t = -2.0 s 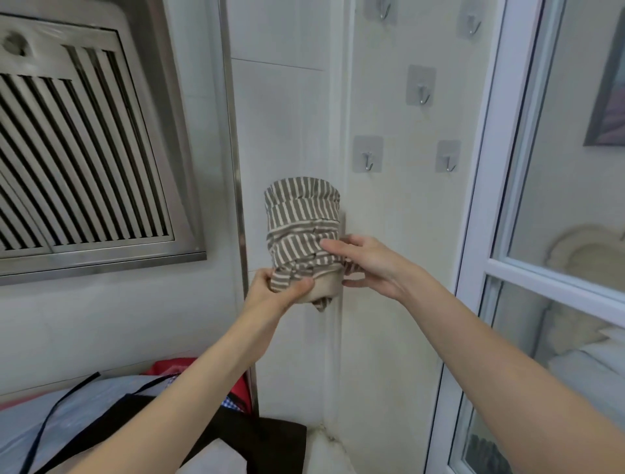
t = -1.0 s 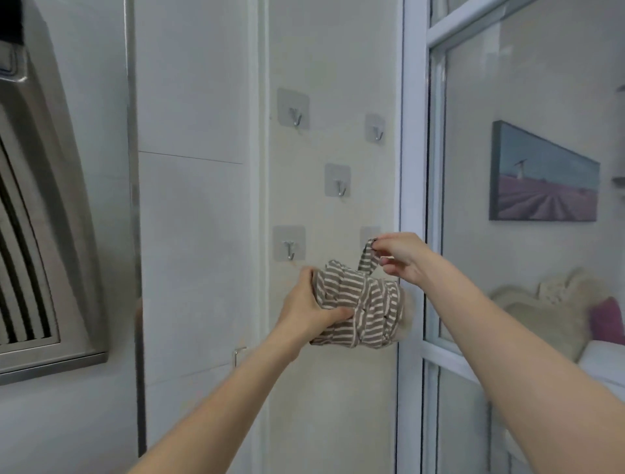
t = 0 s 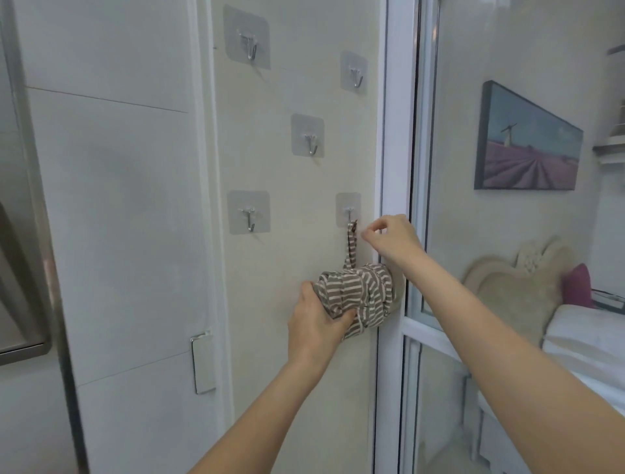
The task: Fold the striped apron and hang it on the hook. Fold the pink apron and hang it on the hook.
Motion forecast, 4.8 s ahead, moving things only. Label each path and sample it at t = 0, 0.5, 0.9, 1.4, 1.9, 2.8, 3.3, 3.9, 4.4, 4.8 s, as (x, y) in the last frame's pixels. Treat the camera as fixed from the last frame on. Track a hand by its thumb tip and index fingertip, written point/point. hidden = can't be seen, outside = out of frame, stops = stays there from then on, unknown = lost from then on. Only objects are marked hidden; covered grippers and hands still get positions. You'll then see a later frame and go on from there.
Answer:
brown and white striped apron: (357, 296) (349, 309) (352, 340) (356, 339) (358, 301) (360, 320) (355, 318) (343, 343) (283, 389) hidden
left hand: (354, 305)/(324, 294) (345, 324)/(314, 298) (338, 376)/(317, 319) (347, 391)/(327, 315) (335, 288)/(337, 310) (346, 301)/(352, 275) (343, 294)/(332, 286) (321, 364)/(306, 339) outside unknown
right hand: (361, 232)/(363, 238) (370, 284)/(367, 273) (386, 303)/(379, 296) (388, 347)/(387, 292) (364, 257)/(382, 259) (359, 279)/(370, 298) (344, 275)/(355, 292) (377, 311)/(378, 305) outside outside

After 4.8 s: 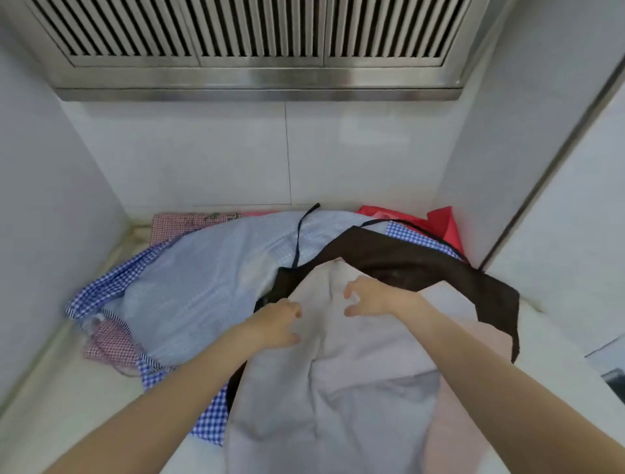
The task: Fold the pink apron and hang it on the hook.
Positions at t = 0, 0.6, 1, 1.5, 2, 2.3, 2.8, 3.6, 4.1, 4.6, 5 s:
pink apron with grey-blue straps: (356, 386) (350, 370) (326, 323) (123, 215) (28, 337) outside (173, 243) (331, 127) (346, 304) (326, 315) (320, 328)
left hand: (302, 334)/(301, 311) (314, 290)/(304, 268) (297, 196)/(294, 214) outside outside (228, 167)/(216, 163) outside (113, 54)/(136, 81) (215, 305)/(211, 273) (245, 408)/(271, 340) (243, 374)/(271, 358)
right hand: (344, 309)/(345, 295) (326, 289)/(330, 287) (305, 197)/(300, 183) outside outside outside (351, 148)/(376, 138) (205, 47)/(213, 30) (316, 286)/(315, 274) (351, 385)/(344, 330) (322, 459)/(310, 380)

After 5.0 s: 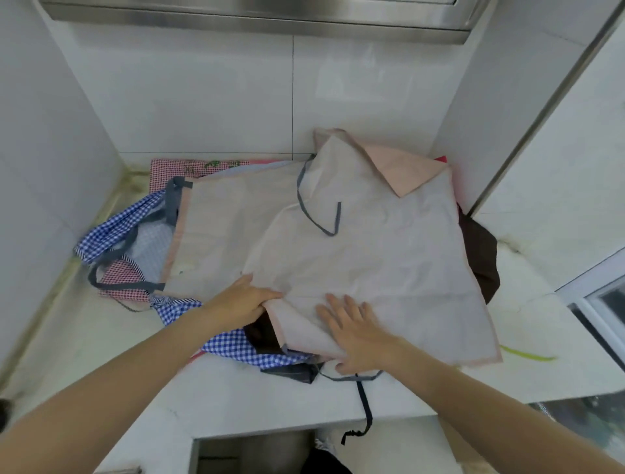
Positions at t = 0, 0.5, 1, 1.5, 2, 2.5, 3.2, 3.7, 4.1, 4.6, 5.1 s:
pink apron with grey-blue straps: (332, 259) (315, 254) (325, 248) (306, 239) (308, 233) (306, 232) (323, 240) (323, 251) (327, 256) (332, 255) (333, 258)
left hand: (263, 298)/(287, 286) (244, 291)/(249, 300) (305, 262)/(312, 243) (349, 286)/(348, 265) (335, 291)/(336, 272) (337, 279)/(337, 264) (390, 310)/(385, 282) (392, 309)/(391, 277) (358, 297)/(361, 276) (282, 279)/(285, 275) (294, 254)/(288, 253)
right hand: (336, 365)/(322, 303) (414, 259)/(411, 255) (396, 250)/(399, 257) (406, 320)/(401, 256) (436, 262)/(445, 232) (465, 228)/(465, 232) (475, 254)/(484, 261) (503, 309)/(510, 300) (408, 323)/(403, 286) (294, 293)/(293, 290) (415, 244)/(420, 246)

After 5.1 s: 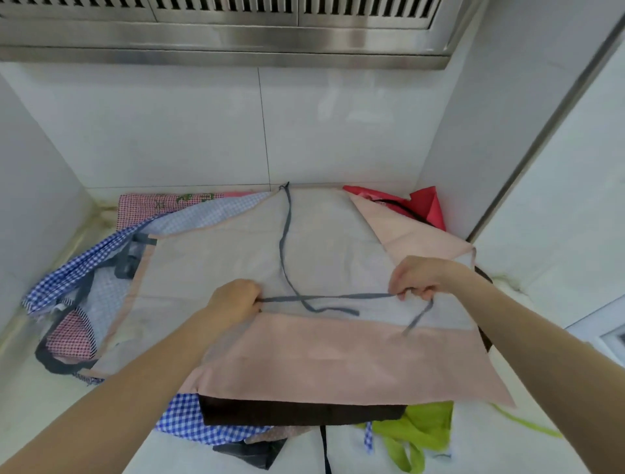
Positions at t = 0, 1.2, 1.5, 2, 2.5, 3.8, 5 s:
pink apron with grey-blue straps: (303, 308) (301, 280) (306, 279) (293, 300) (307, 321) (303, 335) (280, 322)
left hand: (261, 302)/(256, 300) (274, 207)/(277, 188) (278, 189)/(279, 171) (261, 229)/(265, 226) (260, 293)/(263, 292) (244, 251)/(239, 259) (263, 311)/(264, 300)
right hand: (395, 293)/(399, 297) (357, 223)/(374, 198) (385, 196)/(383, 189) (429, 194)/(422, 196) (428, 281)/(419, 273) (387, 270)/(385, 267) (361, 328)/(376, 313)

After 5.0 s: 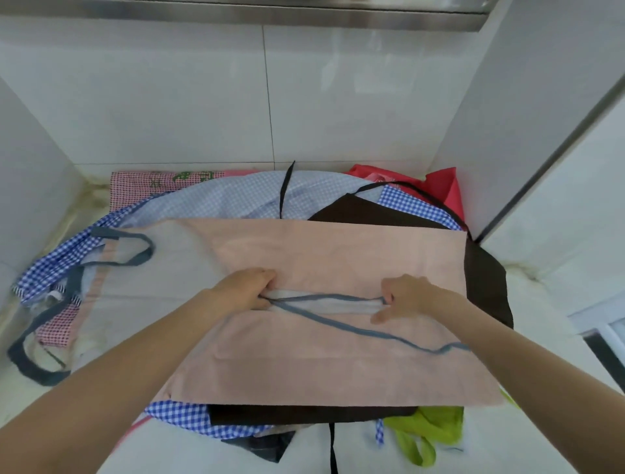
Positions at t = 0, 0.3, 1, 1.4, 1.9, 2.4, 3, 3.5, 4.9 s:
pink apron with grey-blue straps: (288, 313) (290, 311) (290, 312) (292, 292) (288, 334) (286, 337) (283, 339) (275, 336) (272, 295)
left hand: (269, 301)/(270, 289) (256, 303)/(256, 298) (261, 232)/(266, 215) (245, 201)/(239, 203) (236, 323)/(238, 313) (234, 372)/(237, 356) (292, 326)/(297, 316) (215, 289)/(213, 287) (252, 302)/(265, 276)
right hand: (373, 320)/(389, 305) (389, 307)/(384, 295) (374, 245)/(365, 217) (401, 203)/(396, 201) (428, 323)/(429, 320) (401, 359)/(391, 351) (407, 376)/(404, 375) (288, 308)/(279, 285) (284, 260)/(281, 254)

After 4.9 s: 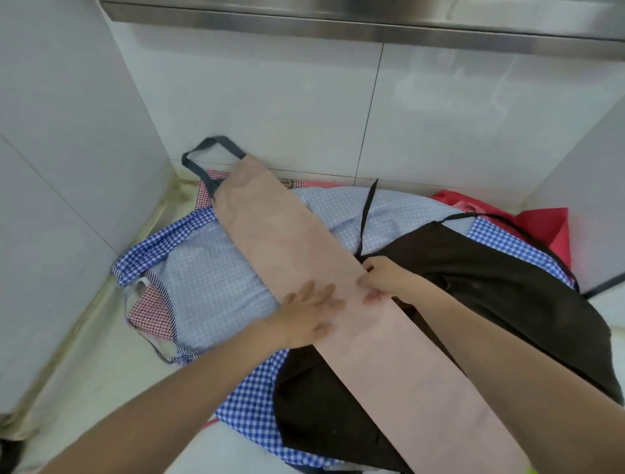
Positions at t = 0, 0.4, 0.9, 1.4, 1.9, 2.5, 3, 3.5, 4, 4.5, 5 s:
pink apron with grey-blue straps: (347, 318) (351, 317) (361, 334) (367, 353) (351, 363) (343, 351) (339, 343) (342, 344) (339, 348) (337, 351) (333, 349)
left hand: (328, 323)/(341, 297) (339, 320)/(343, 296) (373, 427)/(381, 403) outside/(420, 473) outside outside outside/(379, 441) outside/(350, 437) outside outside/(341, 456) outside/(344, 433)
right hand: (362, 283)/(359, 276) (436, 344)/(441, 338) (466, 383)/(478, 394) (468, 455)/(466, 450) outside (414, 411)/(420, 433) (420, 409)/(427, 424) (428, 473)/(395, 401) (405, 437)/(418, 443) (406, 409)/(402, 405) outside/(377, 414)

